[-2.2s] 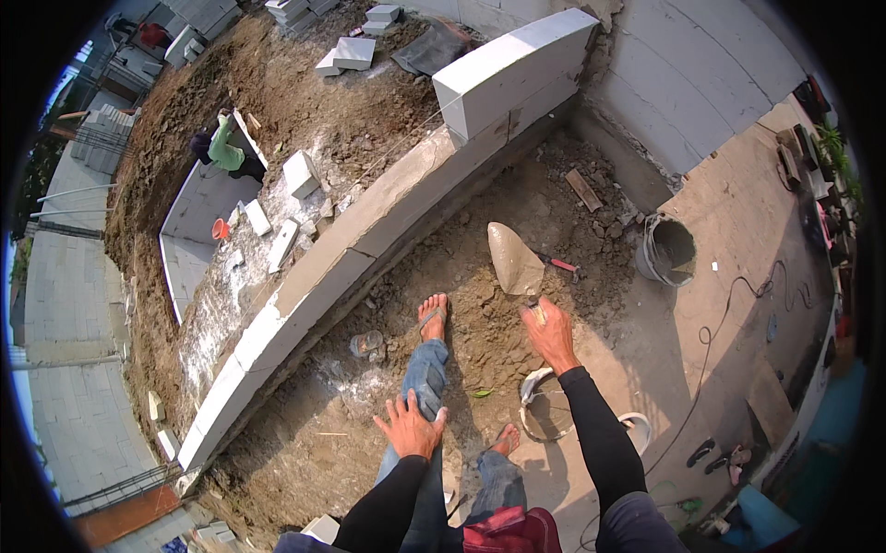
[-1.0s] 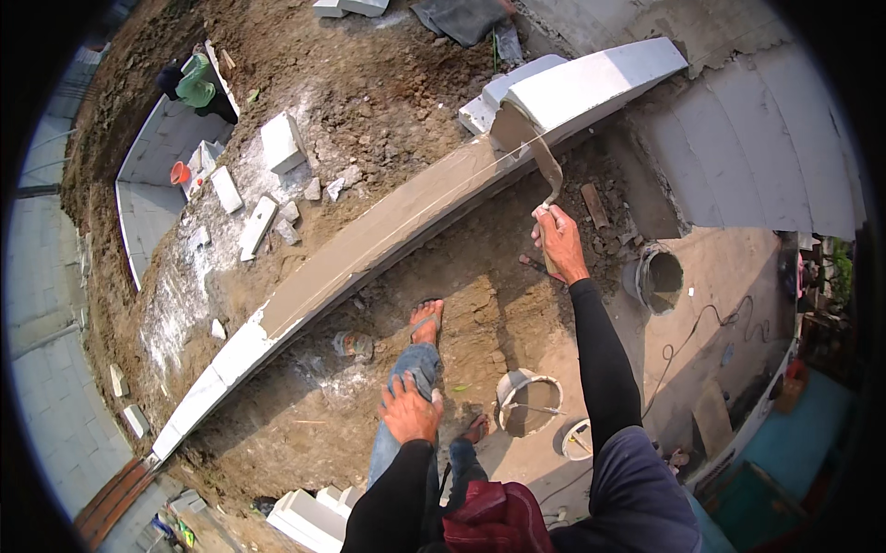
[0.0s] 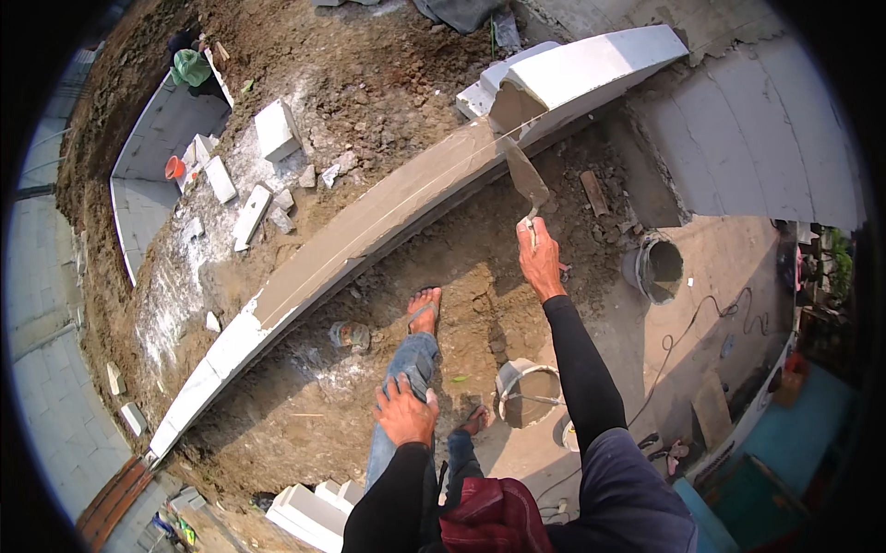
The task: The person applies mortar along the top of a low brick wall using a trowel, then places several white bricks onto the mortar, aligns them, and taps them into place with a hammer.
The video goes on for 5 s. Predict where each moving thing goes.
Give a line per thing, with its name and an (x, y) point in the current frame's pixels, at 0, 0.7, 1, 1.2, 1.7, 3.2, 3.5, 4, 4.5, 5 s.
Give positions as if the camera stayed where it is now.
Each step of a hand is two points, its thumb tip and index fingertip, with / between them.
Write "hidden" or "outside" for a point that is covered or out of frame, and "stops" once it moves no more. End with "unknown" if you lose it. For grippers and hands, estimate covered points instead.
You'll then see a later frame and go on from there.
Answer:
pointed steel trowel with wooden handle: (529, 185) (536, 174) (510, 156) (514, 150) (542, 152) (545, 161) (615, 306) (533, 415) (542, 145) (540, 415)
right hand: (522, 221)/(526, 225) (520, 210)/(527, 211) (503, 190)/(515, 188) (510, 184)/(523, 181) (527, 166)/(535, 159) (544, 194)/(553, 188) (604, 337)/(612, 327) (525, 433)/(534, 427) (550, 186)/(555, 174) (538, 435)/(544, 438)

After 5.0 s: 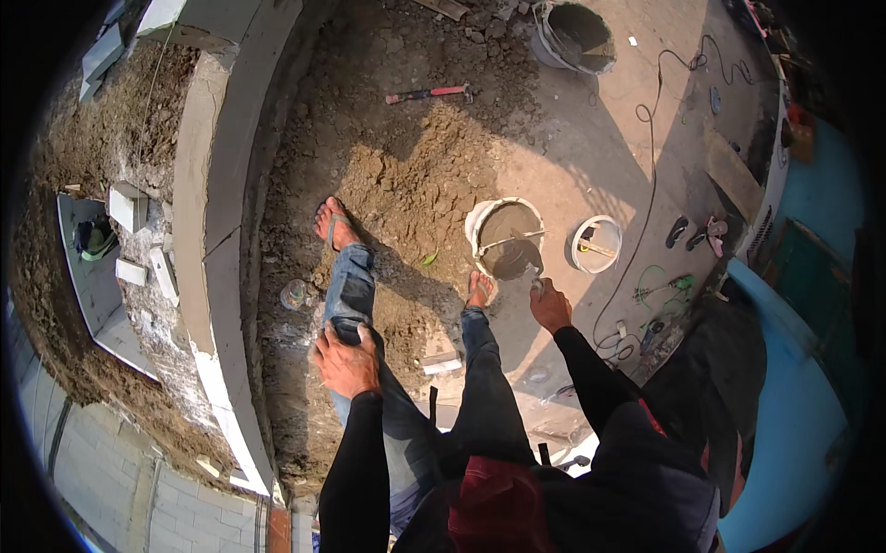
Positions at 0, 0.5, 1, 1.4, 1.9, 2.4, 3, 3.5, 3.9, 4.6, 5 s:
pointed steel trowel with wooden handle: (523, 263) (525, 272) (531, 287) stops
long white concrete block: (412, 445) (412, 445) (412, 445) (412, 445) (412, 445) (412, 445) (418, 442) (418, 432) (419, 427) (414, 439) (402, 452)
left hand: (360, 330)/(327, 325) (367, 351)/(334, 342) (425, 389)/(405, 381) (451, 438)/(444, 439) (555, 427)/(554, 423) (521, 456)/(522, 461) (421, 448)/(416, 464) (422, 437)/(419, 454) (434, 435)/(424, 448) (428, 455)/(416, 460) (425, 480)/(398, 481)
right hand: (531, 288)/(542, 286) (535, 293)/(533, 281) (548, 342)/(568, 316) (590, 386)/(595, 361) (552, 291)/(552, 256) (421, 411)/(407, 383) (526, 419)/(524, 398) (522, 419)/(529, 408) (489, 440)/(497, 426) (538, 438)/(545, 425) (426, 478)/(404, 478)

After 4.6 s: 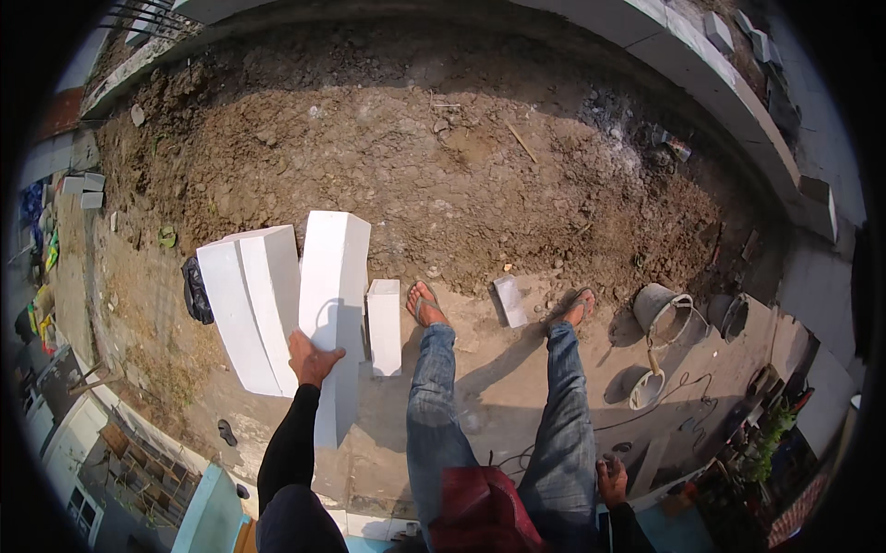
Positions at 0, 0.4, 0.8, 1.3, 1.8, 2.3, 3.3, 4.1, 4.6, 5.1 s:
long white concrete block: (334, 311) (463, 317) (732, 307) (844, 268) hidden (808, 134) (796, 150) (795, 149) (791, 150) (780, 115)
left hand: (339, 352)/(304, 334) (432, 390)/(397, 333) (693, 344)/(717, 272) (821, 247)/(839, 211) unknown
right hand: (597, 462)/(605, 453) (569, 385)/(580, 342) (710, 338)/(734, 275) (835, 291)/(850, 252) unknown

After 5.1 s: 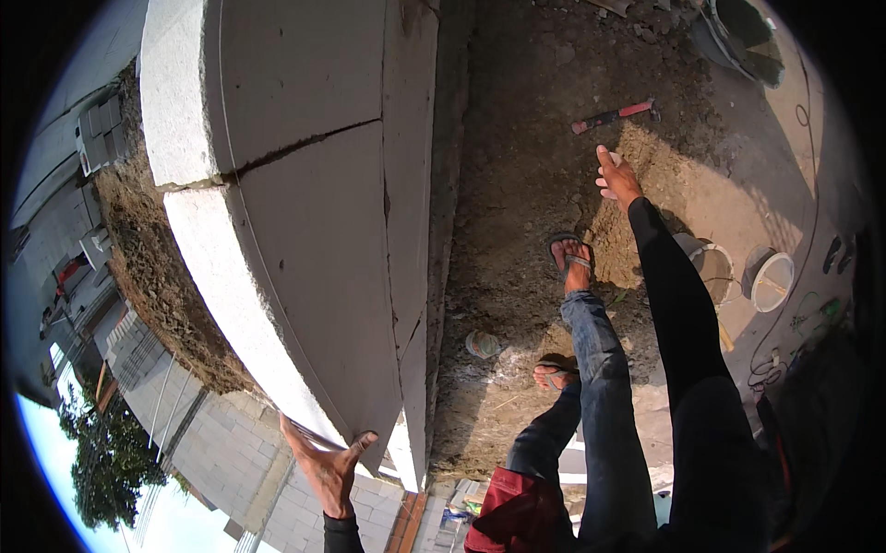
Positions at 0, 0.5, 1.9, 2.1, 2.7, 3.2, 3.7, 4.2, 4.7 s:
long white concrete block: (291, 297) (216, 305) (336, 385) stops
hammer with red and black handle: (616, 115) (616, 115) (407, 458) (403, 468) (407, 448) (451, 490) (370, 468) (392, 462) (487, 501)
left hand: (379, 441)/(281, 415) (358, 473)/(286, 454) (365, 425)/(328, 402) (364, 426)/(328, 400) (365, 425)/(328, 398) (350, 408)/(366, 390) (355, 413)/(373, 398) (363, 409)/(370, 391) (417, 417)/(343, 397)
right hand: (599, 147)/(608, 153) (595, 108)/(595, 110) (446, 462)/(449, 453) (442, 460)/(445, 450) (451, 455)/(451, 437) (476, 506)/(504, 477) (432, 490)/(454, 480) (457, 488)/(474, 480) (511, 499)/(525, 482)

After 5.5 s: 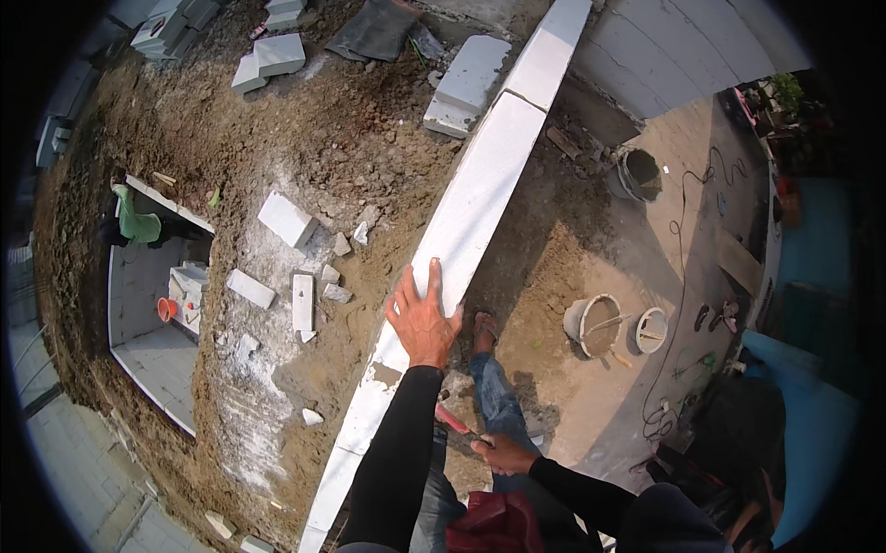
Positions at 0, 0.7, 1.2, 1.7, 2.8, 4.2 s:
hammer with red and black handle: (457, 424) (517, 210) (494, 255) (464, 210) (454, 224) (454, 224)
left hand: (457, 308)/(432, 262) (441, 309)/(414, 266) (434, 313)/(412, 266) (433, 303)/(403, 262) (390, 301)/(347, 265) (263, 310)/(224, 296)
right hand: (471, 444)/(480, 432) (526, 264)/(535, 264) (502, 310)/(511, 311) (406, 280)/(443, 260) (615, 375)/(621, 376) (588, 388)/(594, 385)

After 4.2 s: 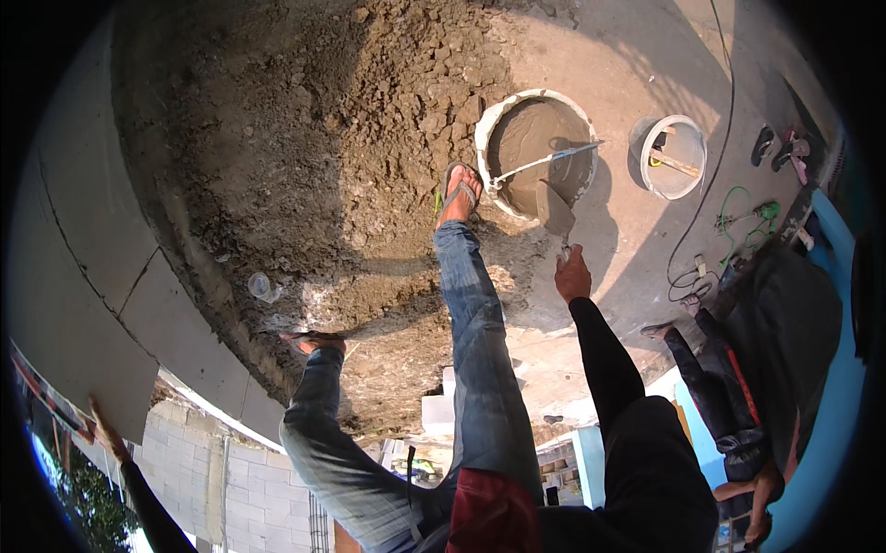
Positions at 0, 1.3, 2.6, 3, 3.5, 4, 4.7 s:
pointed steel trowel with wooden handle: (556, 218) hidden hidden hidden hidden hidden (590, 477)
left hand: (94, 394)/(86, 389) (141, 372)/(103, 357) (142, 368)/(108, 356) (142, 364)/(108, 354) (145, 360)/(106, 354) (134, 351)/(100, 354) (255, 466)/(258, 431)

